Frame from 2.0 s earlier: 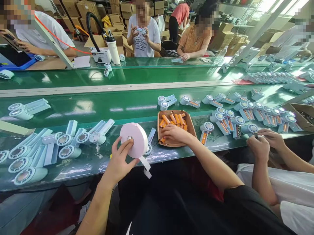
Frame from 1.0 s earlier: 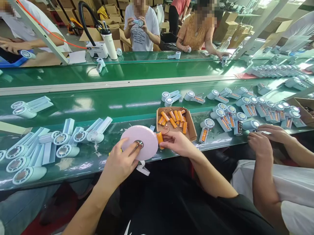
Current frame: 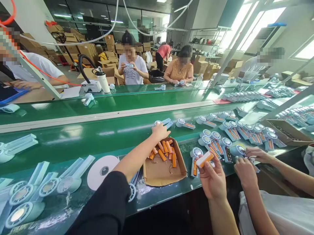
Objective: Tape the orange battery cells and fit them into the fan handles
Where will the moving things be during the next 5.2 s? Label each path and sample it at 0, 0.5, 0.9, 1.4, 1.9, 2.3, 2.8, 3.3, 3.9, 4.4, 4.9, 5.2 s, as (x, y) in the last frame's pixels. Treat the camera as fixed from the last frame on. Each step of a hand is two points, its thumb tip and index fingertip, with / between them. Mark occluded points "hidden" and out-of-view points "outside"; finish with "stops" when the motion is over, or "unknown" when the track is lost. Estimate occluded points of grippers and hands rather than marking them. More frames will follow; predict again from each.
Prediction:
white foam tape roll: (103, 172) (103, 172) (103, 172) (103, 172) (105, 170) (102, 175) (114, 184) (120, 181) (97, 178) stops
orange battery cell: (205, 160) (172, 135) (135, 133) (138, 138) (142, 144) stops
orange battery cell: hidden hidden hidden hidden (154, 148) (151, 152) (140, 173) (151, 160) (216, 164) (222, 160) (141, 133) (128, 137)
light blue fan housing: (166, 126) (136, 133) (136, 135) (138, 135) (161, 131) stops
light blue fan housing: (161, 122) (161, 122) (161, 122) (161, 122) (161, 122) (161, 122) (161, 122) (161, 122) (161, 122) (175, 116) (125, 140) (126, 140)
left hand: (169, 132)/(166, 129) (138, 136)/(138, 134) (139, 134)/(137, 133) (143, 131)/(141, 129) (114, 176)/(116, 165) (101, 190)/(106, 174) (110, 198)/(121, 185) (128, 194)/(127, 182) (168, 138)/(167, 132) (170, 124)/(169, 121) (129, 142)/(128, 138) (129, 137)/(128, 134)
right hand: (206, 161)/(209, 152) (179, 139)/(181, 132) (143, 132)/(140, 130) (141, 139)/(140, 136) (156, 147)/(161, 151) (152, 151)/(153, 150) (137, 182)/(141, 173) (161, 150)/(162, 147) (215, 164)/(220, 163) (218, 163)/(224, 160) (140, 133)/(141, 127) (130, 138)/(129, 134)

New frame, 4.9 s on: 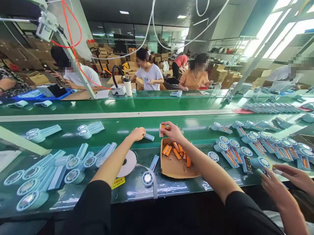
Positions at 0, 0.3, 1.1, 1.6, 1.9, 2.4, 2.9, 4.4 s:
white foam tape roll: (125, 163) (125, 163) (125, 163) (126, 160) (126, 156) (127, 163) (137, 164) (124, 163)
orange battery cell: (162, 129) (149, 133) (151, 136) (161, 138) stops
orange battery cell: hidden hidden hidden hidden hidden (167, 152) hidden (192, 149)
light blue fan housing: (146, 136) (147, 136) (148, 134) (156, 136) stops
left hand: (147, 139)/(146, 136) (147, 136)/(146, 133) (147, 137)/(148, 132) (125, 175)/(127, 164) (127, 170)/(125, 158) (132, 177)/(126, 165) (132, 178)/(137, 166) (141, 173)/(138, 161)
right hand: (160, 131)/(160, 126) (149, 135)/(148, 132) (153, 137)/(152, 137) (165, 165)/(165, 165) (147, 212)/(151, 218) (163, 156)/(164, 154) unknown

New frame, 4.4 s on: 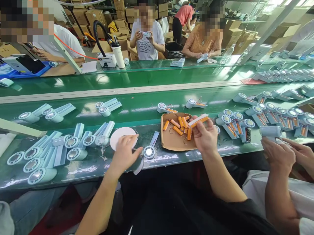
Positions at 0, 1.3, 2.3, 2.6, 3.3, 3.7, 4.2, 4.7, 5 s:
white foam tape roll: (123, 138) (126, 140) (127, 138) (138, 138) (139, 130) (144, 132) (144, 142) (133, 143) (133, 143)
orange battery cell: (198, 121) (149, 105) (165, 108) stops
orange battery cell: hidden hidden (173, 127) (173, 130) (160, 135) (166, 140) (196, 116) (188, 121) (182, 111)
light blue fan housing: (151, 147) (148, 108) (160, 104) stops
light blue fan housing: (109, 108) (109, 108) (109, 108) (109, 108) (109, 108) (109, 108) (109, 108) (134, 103) (137, 111)
left hand: (141, 147)/(137, 136) (149, 107)/(148, 108) (125, 152)/(128, 142) (137, 154)/(137, 140) (137, 143)/(143, 134) (138, 145)/(147, 135) (151, 153)/(146, 143) (138, 110)/(137, 107) (138, 118)/(140, 118)
right hand: (200, 119)/(204, 115) (151, 112)/(149, 108) (175, 131)/(173, 125) (175, 131)/(172, 125) (152, 163)/(154, 163) (165, 148)/(162, 134) (196, 120)/(197, 118) (190, 129)/(196, 117) (186, 119)/(187, 110)

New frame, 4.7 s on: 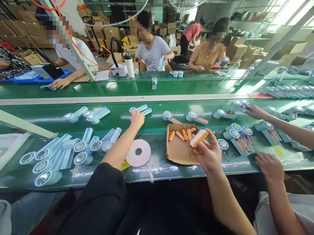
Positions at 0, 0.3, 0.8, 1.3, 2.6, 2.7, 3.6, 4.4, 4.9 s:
white foam tape roll: (138, 152) (138, 152) (138, 152) (138, 152) (133, 134) (135, 135) (153, 148) (144, 148) (157, 151)
orange battery cell: (199, 138) (193, 128) (153, 120) (152, 124) (185, 115) stops
orange battery cell: hidden hidden hidden hidden (172, 136) (172, 136) (175, 147) (212, 125) (209, 131)
light blue fan housing: (143, 114) (147, 122) (150, 124) (149, 124) (179, 116) stops
left hand: (145, 119)/(144, 116) (144, 127)/(146, 126) (151, 124)/(151, 122) (155, 119)/(153, 117) (139, 148)/(135, 136) (141, 149)/(138, 138) (145, 160)/(156, 151) (149, 159)/(149, 152) (162, 158)/(157, 147)
right hand: (198, 143)/(204, 131) (194, 132)/(195, 123) (154, 124)/(150, 119) (154, 127)/(151, 123) (163, 169)/(166, 170) (172, 144)/(170, 144) (174, 152)/(170, 138) (204, 129)/(206, 124) (206, 134)/(214, 125)

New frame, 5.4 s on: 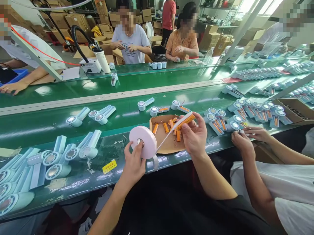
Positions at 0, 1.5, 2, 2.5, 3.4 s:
white foam tape roll: (143, 142) (122, 145) stops
orange battery cell: (184, 122) (196, 124) (171, 111) (158, 107) (146, 112)
light blue fan housing: (145, 104) (151, 99) (150, 102) (139, 116) (144, 116)
left hand: (141, 157)/(143, 142) (157, 102)/(156, 100) (155, 107)/(153, 106) (140, 119)/(143, 119) (149, 118)/(147, 117)
right hand: (182, 126)/(191, 115) (197, 129)/(205, 122) (177, 114)/(185, 107) (163, 113)/(167, 105) (151, 113)/(150, 110)

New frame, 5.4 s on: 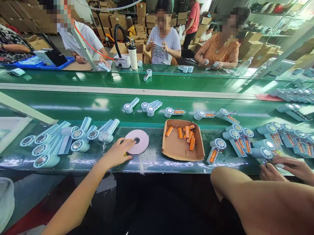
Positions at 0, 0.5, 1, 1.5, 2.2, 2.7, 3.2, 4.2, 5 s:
white foam tape roll: (136, 141) (135, 145) (140, 149) (146, 148) (147, 156) (130, 143) stops
orange battery cell: (169, 131) (169, 131) (172, 128) (167, 145) (195, 126) (197, 137) (190, 125) hidden (165, 114)
light blue fan housing: (154, 108) (154, 108) (154, 108) (154, 108) (154, 108) (168, 105) (151, 117) (153, 118) (159, 115)
left hand: (130, 156)/(136, 144) (134, 161)/(136, 148) (140, 163)/(143, 151) (143, 160)/(148, 152) (150, 164)/(147, 155) (170, 113)/(170, 110) (149, 120)/(149, 121) (159, 116)/(157, 113) (134, 153)/(138, 150)

